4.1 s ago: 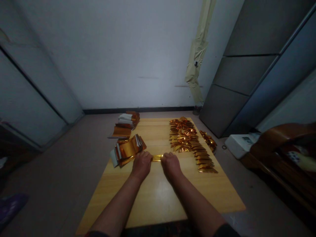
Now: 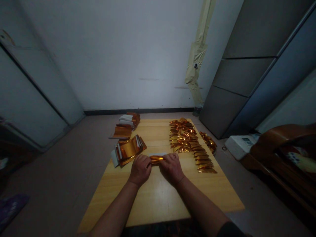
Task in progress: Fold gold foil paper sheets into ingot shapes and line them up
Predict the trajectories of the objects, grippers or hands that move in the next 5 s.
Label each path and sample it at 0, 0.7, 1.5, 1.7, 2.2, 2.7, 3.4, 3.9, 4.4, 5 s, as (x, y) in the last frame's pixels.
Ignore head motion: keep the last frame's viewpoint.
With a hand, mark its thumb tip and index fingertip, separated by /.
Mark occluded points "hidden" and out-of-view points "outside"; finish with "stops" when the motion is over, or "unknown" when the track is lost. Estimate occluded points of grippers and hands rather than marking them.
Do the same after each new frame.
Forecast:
right hand: (161, 162)/(161, 164) (166, 160)/(164, 163) (166, 158)/(164, 160) (166, 158)/(164, 160) (164, 158)/(162, 160) (163, 160)/(163, 161) (162, 161)/(162, 159) (168, 162)/(164, 161) (171, 160)/(167, 160) (162, 162)/(158, 161)

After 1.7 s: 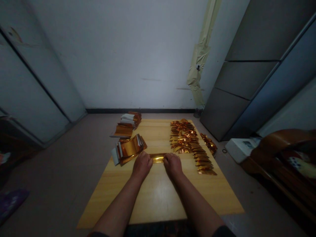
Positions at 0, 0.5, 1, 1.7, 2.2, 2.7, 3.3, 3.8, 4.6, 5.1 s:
left hand: (150, 158)/(149, 162) (153, 158)/(153, 160) (151, 164)/(154, 164) (150, 166)/(154, 164) (149, 167)/(154, 164) (149, 167)/(154, 165) (152, 161)/(152, 162) (148, 161)/(152, 160) (149, 162)/(151, 164) (152, 164)/(151, 167)
right hand: (166, 158)/(164, 160) (165, 158)/(163, 160) (163, 160)/(163, 161) (162, 161)/(163, 159) (168, 162)/(165, 161) (171, 161)/(167, 160) (162, 162)/(158, 161) (160, 159)/(159, 159) (168, 160)/(164, 155) (169, 164)/(166, 155)

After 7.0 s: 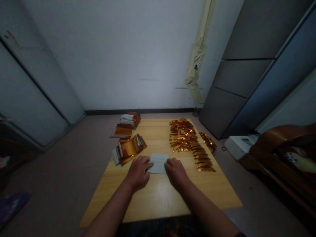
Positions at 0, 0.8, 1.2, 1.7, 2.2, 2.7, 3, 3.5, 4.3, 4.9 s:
left hand: (146, 171)/(154, 165) (155, 165)/(155, 167) (155, 164)/(156, 167) (155, 165)/(155, 167) (154, 164)/(154, 162) (155, 166)/(158, 164) (155, 169)/(159, 164) (157, 171)/(158, 163) stops
right hand: (167, 169)/(166, 169) (166, 161)/(165, 151) (165, 160)/(164, 154) (162, 161)/(161, 161) (162, 167)/(160, 166) (162, 168)/(162, 167) (166, 168)/(167, 168) (164, 173)/(164, 172) (165, 170)/(165, 169) (170, 167)/(167, 168)

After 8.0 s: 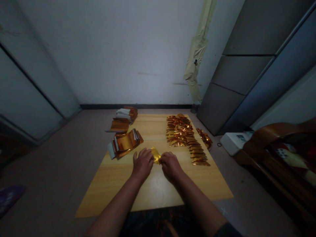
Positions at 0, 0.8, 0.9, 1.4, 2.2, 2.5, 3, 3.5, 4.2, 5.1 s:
left hand: (152, 160)/(153, 160) (150, 168)/(156, 162) (151, 167)/(155, 162) (153, 162)/(155, 160) (154, 162)/(156, 160) (154, 160)/(155, 160) (152, 161)/(155, 160) (150, 164)/(155, 161) (149, 165)/(155, 162) (149, 169)/(154, 164)
right hand: (164, 163)/(158, 164) (160, 161)/(159, 164) (161, 161)/(159, 164) (162, 162)/(156, 160) (159, 160)/(156, 159) (162, 161)/(157, 158) (158, 161)/(156, 160) (157, 158)/(157, 160) stops

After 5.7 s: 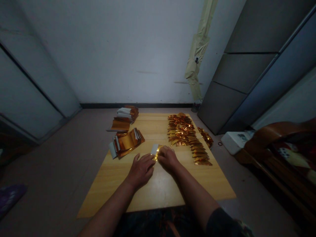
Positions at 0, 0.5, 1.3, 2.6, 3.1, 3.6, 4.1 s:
left hand: (151, 168)/(156, 164) (151, 162)/(153, 160) (149, 155)/(149, 158) (153, 160)/(153, 158) (151, 160)/(153, 159) (151, 165)/(156, 160) (151, 167)/(156, 161)
right hand: (160, 156)/(159, 157) (161, 158)/(159, 159) (159, 163)/(158, 164) (160, 158)/(160, 161) (160, 161)/(159, 161) (162, 159)/(161, 161) (160, 162)/(158, 160)

